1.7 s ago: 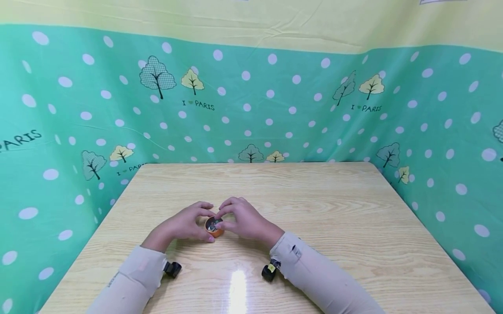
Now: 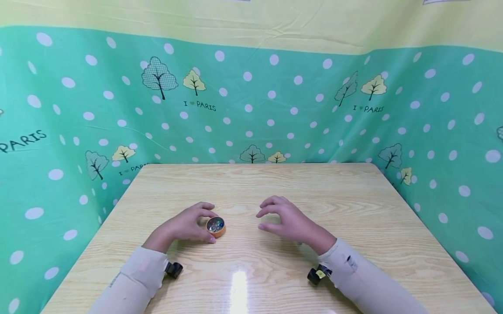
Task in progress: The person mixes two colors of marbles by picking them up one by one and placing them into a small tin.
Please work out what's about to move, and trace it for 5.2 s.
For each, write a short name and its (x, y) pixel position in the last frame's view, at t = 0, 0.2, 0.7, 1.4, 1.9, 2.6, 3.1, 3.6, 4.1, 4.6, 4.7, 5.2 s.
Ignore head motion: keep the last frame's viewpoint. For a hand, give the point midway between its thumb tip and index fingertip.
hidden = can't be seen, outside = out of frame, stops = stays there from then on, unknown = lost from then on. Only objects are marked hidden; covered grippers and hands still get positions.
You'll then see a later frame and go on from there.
greenish glass marble: hidden hidden hidden (300, 242) (301, 243) (292, 231) (282, 221) (268, 213) (257, 208) (251, 210) (249, 210) (237, 215)
right hand: (255, 225) (263, 227) (285, 237) (297, 246) (297, 245) (289, 234) (279, 224) (263, 216) (254, 211) (246, 213) (244, 214) (232, 218)

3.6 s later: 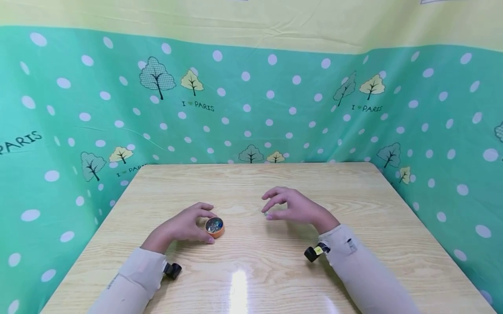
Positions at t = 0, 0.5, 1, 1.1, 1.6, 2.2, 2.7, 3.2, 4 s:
greenish glass marble: (266, 214) (256, 209) (249, 211) (248, 211) (236, 216) (224, 218) (220, 222) (219, 224) (216, 224)
right hand: (262, 217) (252, 212) (245, 214) (243, 215) (231, 219) (220, 222) (215, 226) (214, 228) (213, 229)

